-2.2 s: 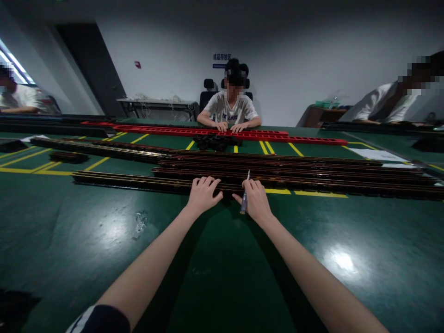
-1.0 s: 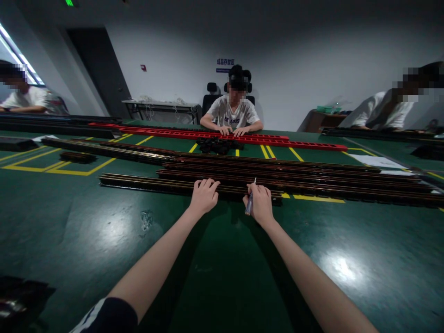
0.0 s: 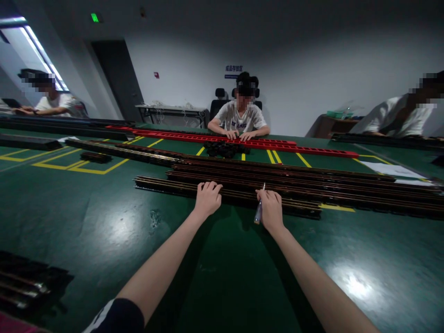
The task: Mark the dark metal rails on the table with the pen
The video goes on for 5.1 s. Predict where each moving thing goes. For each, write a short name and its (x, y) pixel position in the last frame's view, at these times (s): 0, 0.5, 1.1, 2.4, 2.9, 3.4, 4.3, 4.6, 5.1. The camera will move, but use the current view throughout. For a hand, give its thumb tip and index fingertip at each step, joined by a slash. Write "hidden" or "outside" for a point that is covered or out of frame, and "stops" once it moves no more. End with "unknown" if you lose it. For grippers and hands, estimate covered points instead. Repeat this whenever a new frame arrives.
dark metal rails with gold edges: (227, 197) (228, 197) (239, 199) (258, 201) (270, 204) (283, 206) (296, 209) (306, 210) (314, 211)

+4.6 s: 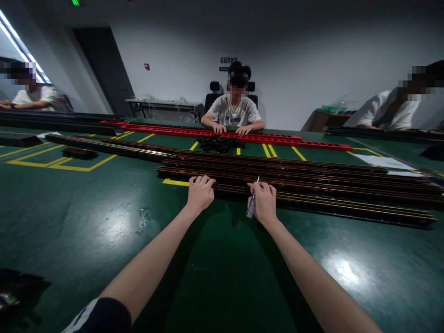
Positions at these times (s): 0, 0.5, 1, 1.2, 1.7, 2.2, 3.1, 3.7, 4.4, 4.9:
dark metal rails with gold edges: (300, 203) (309, 205) (311, 205) (310, 204) (311, 204) (309, 203) (308, 204) (305, 201) (310, 205) (311, 204)
purple-gray marker pen: (253, 201) (257, 199) (261, 196) (270, 195) (248, 182) (241, 182) (242, 180) (242, 180) (249, 181) (252, 181)
left hand: (210, 187)/(216, 183) (210, 187)/(215, 182) (210, 179)/(210, 193) (212, 179)/(211, 195) (216, 181)/(215, 194) (214, 181)/(216, 190) (215, 182)/(216, 192) (215, 182)/(215, 192) (218, 182)/(215, 195) (218, 182)/(217, 195)
right hand: (253, 195)/(249, 193) (259, 194)/(253, 193) (258, 189)/(254, 186) (258, 183)/(255, 180) (230, 181)/(231, 184) (223, 181)/(227, 187) (225, 181)/(228, 185) (226, 180)/(228, 185) (232, 180)/(234, 185) (236, 181)/(238, 186)

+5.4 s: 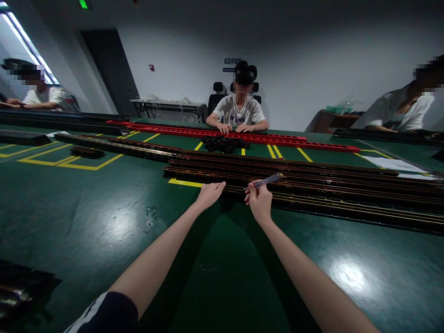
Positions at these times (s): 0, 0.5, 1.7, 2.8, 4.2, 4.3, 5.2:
dark metal rails with gold edges: (320, 207) (320, 207) (319, 206) (318, 207) (317, 207) (315, 206) (310, 206)
purple-gray marker pen: (266, 181) (263, 181) (269, 181) (271, 178) stops
left hand: (224, 182)/(222, 196) (226, 183)/(220, 196) (221, 181)/(218, 196) (223, 182)/(219, 188) (227, 191)/(232, 187) stops

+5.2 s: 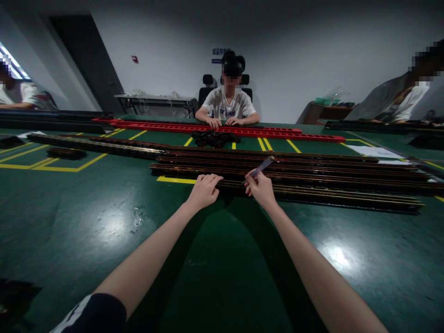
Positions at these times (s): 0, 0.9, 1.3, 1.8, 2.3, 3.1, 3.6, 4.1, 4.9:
dark metal rails with gold edges: (296, 195) (295, 195) (294, 194) (290, 193) (288, 193) (288, 194) (288, 194) (286, 193) (279, 192)

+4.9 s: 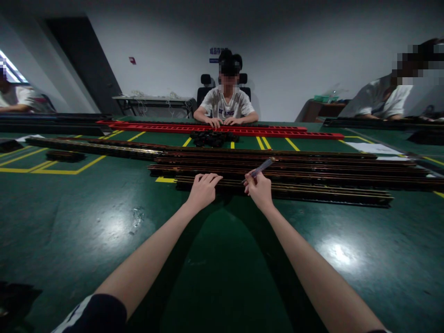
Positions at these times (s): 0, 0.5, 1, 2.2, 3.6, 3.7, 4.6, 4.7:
dark metal rails with gold edges: (277, 191) (276, 190) (276, 191) (273, 190) (263, 189) stops
left hand: (212, 186)/(222, 178) (211, 185)/(222, 179) (221, 188)/(222, 178) (219, 186)/(220, 179) (210, 185)/(221, 178) (210, 185)/(221, 178) (221, 187)/(221, 180) (221, 187)/(221, 180)

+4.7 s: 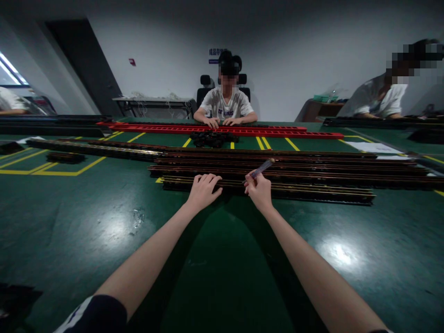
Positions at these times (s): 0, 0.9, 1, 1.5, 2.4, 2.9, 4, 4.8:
dark metal rails with gold edges: (263, 191) (256, 189) (257, 189) (251, 189) (251, 189) (249, 189) (241, 188) (240, 189)
left hand: (221, 187)/(221, 180) (216, 186)/(221, 178) (215, 186)/(221, 178) (210, 186)/(221, 179) (221, 188)/(220, 179) (219, 186)/(218, 180) (212, 186)/(220, 178) (210, 185)/(220, 179)

